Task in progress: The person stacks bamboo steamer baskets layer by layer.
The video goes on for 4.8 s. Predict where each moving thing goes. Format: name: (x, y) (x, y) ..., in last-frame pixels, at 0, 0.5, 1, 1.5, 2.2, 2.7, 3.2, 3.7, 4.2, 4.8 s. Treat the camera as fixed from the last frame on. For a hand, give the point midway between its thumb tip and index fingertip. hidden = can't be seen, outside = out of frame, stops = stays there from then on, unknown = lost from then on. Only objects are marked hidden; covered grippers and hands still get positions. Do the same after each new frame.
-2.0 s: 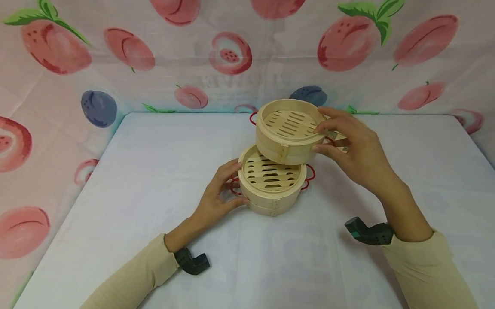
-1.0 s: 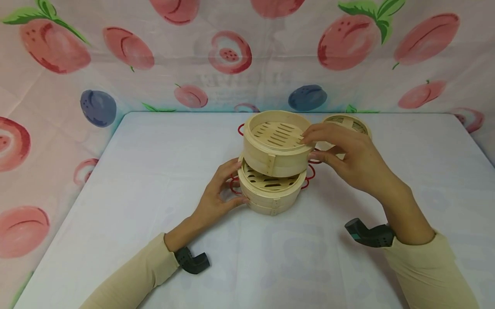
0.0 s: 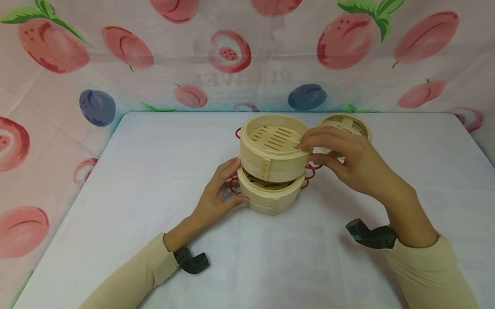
bamboo steamer basket with red handles: (275, 147) (275, 149) (275, 149) (275, 152) (274, 155) stops
right hand: (308, 155) (307, 159) (302, 163) (301, 170) (296, 177) (295, 178) (292, 178) (298, 181) (303, 178) (302, 162)

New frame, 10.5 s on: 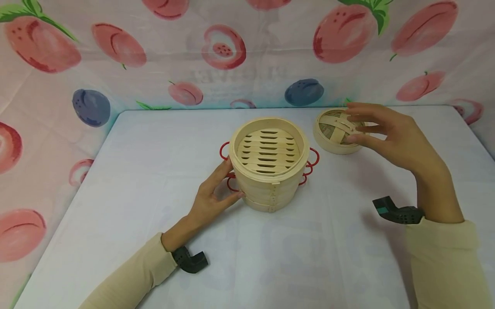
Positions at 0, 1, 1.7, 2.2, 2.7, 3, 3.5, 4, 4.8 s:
woven bamboo steamer lid: (340, 130) (340, 130) (340, 130) (342, 131) (342, 132) (342, 130) (345, 121) (343, 113) (339, 105)
right hand: (349, 129) (360, 135) (359, 140) (358, 143) (358, 145) (359, 143) (363, 135) (364, 128) (365, 124)

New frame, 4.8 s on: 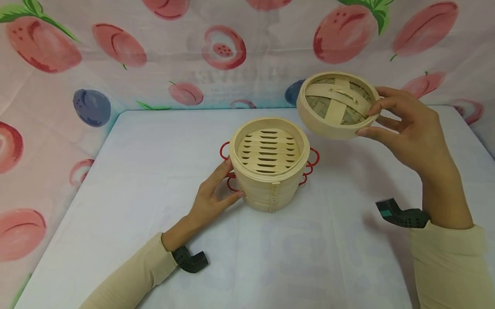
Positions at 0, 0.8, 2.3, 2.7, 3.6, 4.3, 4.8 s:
woven bamboo steamer lid: (338, 105) (323, 111) (285, 127) (278, 131) (270, 139) stops
right hand: (365, 124) (353, 132) (317, 143) (310, 145) (303, 153) stops

